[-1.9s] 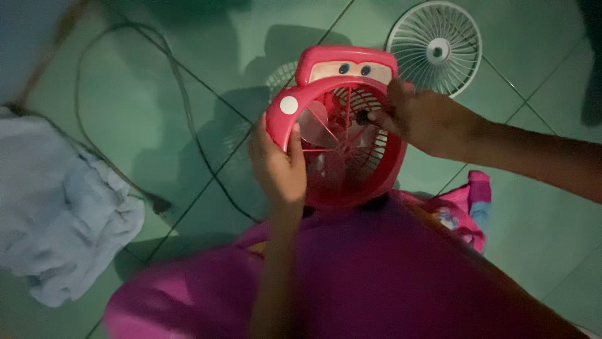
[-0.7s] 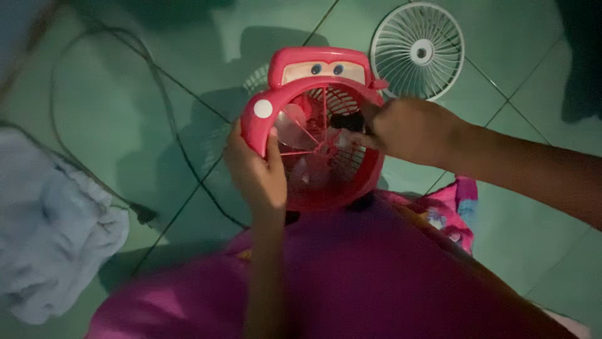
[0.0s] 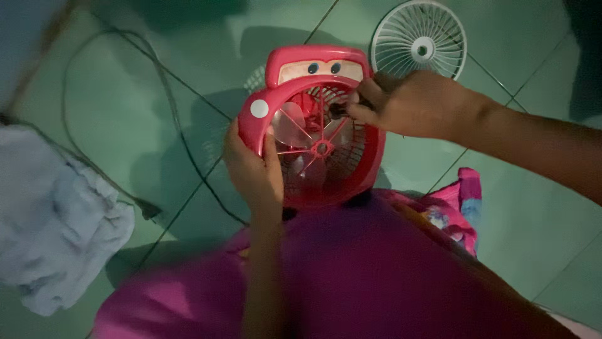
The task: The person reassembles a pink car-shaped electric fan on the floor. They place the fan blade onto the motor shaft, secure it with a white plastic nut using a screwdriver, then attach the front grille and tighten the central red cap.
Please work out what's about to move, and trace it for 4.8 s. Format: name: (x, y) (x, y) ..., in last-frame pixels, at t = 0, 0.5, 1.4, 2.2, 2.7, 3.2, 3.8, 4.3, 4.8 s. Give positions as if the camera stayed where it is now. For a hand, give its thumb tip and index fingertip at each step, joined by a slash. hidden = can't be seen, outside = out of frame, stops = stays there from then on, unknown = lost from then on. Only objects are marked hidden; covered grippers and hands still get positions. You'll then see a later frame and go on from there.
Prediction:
pink car-shaped fan: (316, 132) (315, 133) (312, 134) (308, 134) (309, 135) (331, 140) stops
black and orange screwdriver: (345, 109) (351, 114) (498, 152) (518, 165) (518, 165) (518, 165) (518, 165) (524, 169) outside
small metal screw: hidden (403, 137) (403, 137) hidden hidden (415, 151) hidden hidden (396, 152)
left hand: (269, 128)/(235, 117) (269, 130)/(235, 118) (264, 126)/(217, 114) (253, 126)/(223, 114) (253, 127)/(222, 116) (442, 172)/(442, 145) (429, 159)/(434, 151) (416, 154)/(423, 151) (407, 159)/(411, 151)
right hand: (388, 104)/(355, 93) (351, 98)/(388, 122) (472, 161)/(485, 154) (409, 151)/(412, 135) (417, 148)/(416, 135) (437, 151)/(431, 152) (454, 166)/(470, 137) (475, 173)/(472, 163) (487, 188)/(490, 175)

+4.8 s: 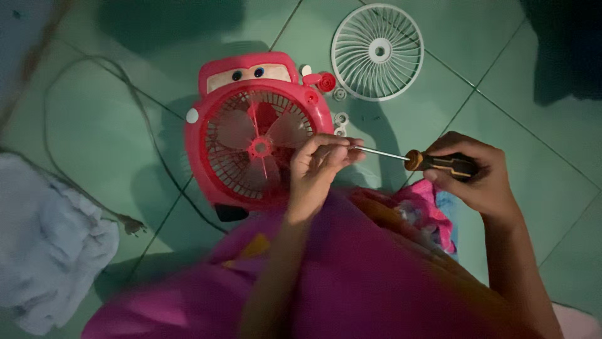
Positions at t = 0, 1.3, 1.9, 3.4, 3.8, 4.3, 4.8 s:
black and orange screwdriver: (428, 162) (412, 164) (378, 160) (159, 108) (167, 103) (169, 104) (175, 106)
small metal screw: (352, 146) (342, 144) (335, 102) hidden hidden hidden hidden
left hand: (339, 150)/(344, 143) (344, 156)/(345, 140) (206, 125)/(173, 116) (207, 132)/(184, 122) (205, 133)/(187, 124) stops
right hand: (425, 174)/(428, 160) (415, 175)/(419, 159) (419, 157)/(422, 132) (241, 97)/(257, 82) (223, 105)/(237, 87) (218, 111)/(229, 89) (221, 115)/(220, 86)

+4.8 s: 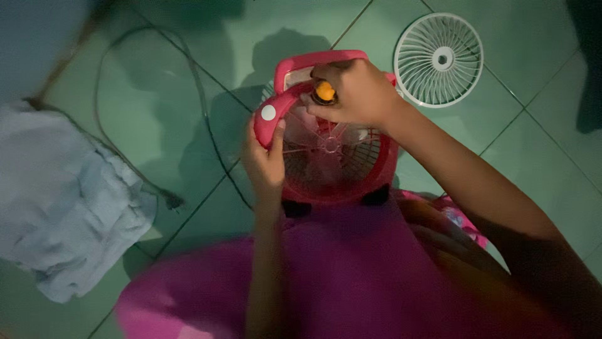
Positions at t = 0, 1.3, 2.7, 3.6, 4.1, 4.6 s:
black and orange screwdriver: (323, 93) (319, 92) (312, 96) (303, 86) (298, 80) (301, 81)
right hand: (308, 106)/(311, 77) (309, 109)/(309, 77) (304, 111)/(297, 80) (322, 98)/(306, 79) (316, 99)/(298, 74) (347, 131)/(302, 78)

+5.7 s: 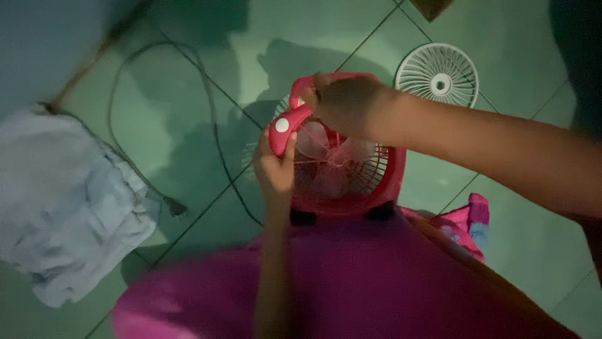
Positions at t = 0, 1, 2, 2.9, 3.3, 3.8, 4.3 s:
right hand: (336, 121)/(317, 96) (342, 125)/(319, 89) (335, 113)/(327, 107) (347, 128)/(331, 116) (336, 124)/(323, 111) (333, 132)/(312, 93) (329, 121)/(327, 106)

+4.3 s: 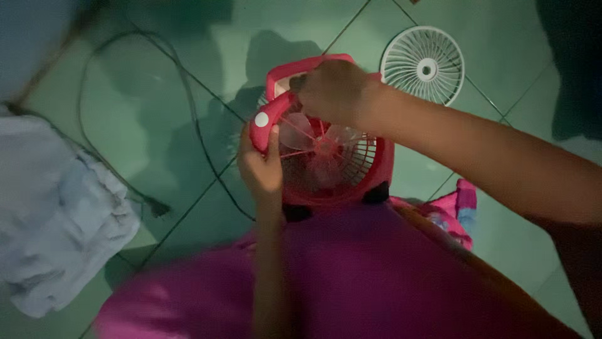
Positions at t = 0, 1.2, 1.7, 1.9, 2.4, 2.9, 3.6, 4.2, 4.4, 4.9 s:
black and orange screwdriver: (300, 96) (297, 98) (298, 105) (299, 106) (310, 96) (325, 83) (357, 97) (351, 98) (350, 102) (330, 96)
right hand: (314, 111)/(311, 95) (304, 111)/(311, 99) (325, 126)/(307, 115) (316, 118)/(312, 114) (281, 102)/(297, 92) (317, 104)/(326, 70) (347, 105)/(357, 86) (343, 108)/(352, 89) (341, 113)/(348, 89) (339, 112)/(319, 88)

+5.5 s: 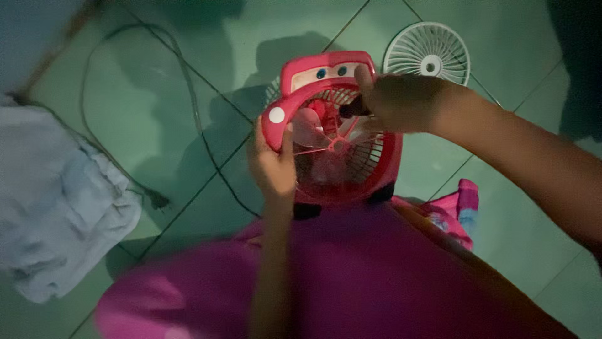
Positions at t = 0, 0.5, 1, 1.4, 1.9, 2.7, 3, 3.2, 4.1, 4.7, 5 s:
pink car-shaped fan: (332, 132) (334, 131) (337, 130) (337, 130) (343, 132) (325, 122) (322, 122) (327, 128) stops
black and orange screwdriver: (356, 108) (355, 110) (361, 101) (366, 109) (419, 108) (487, 165) (476, 168) stops
left hand: (290, 127)/(260, 119) (298, 125)/(266, 108) (302, 129)/(272, 108) (301, 128)/(271, 110) (302, 123)/(274, 103) (279, 118)/(253, 107) (279, 118)/(254, 107) (285, 118)/(264, 104) (287, 115)/(265, 100) (291, 117)/(263, 100) (290, 116)/(260, 99)
right hand: (366, 109)/(374, 83) (374, 132)/(396, 120) (381, 122)/(393, 99) (380, 122)/(391, 118) (432, 98)/(439, 121) (466, 171)/(468, 165) (455, 172)/(480, 162) (447, 165)/(461, 144) (405, 144)/(401, 127) (430, 127)/(429, 105) (416, 126)/(418, 105)

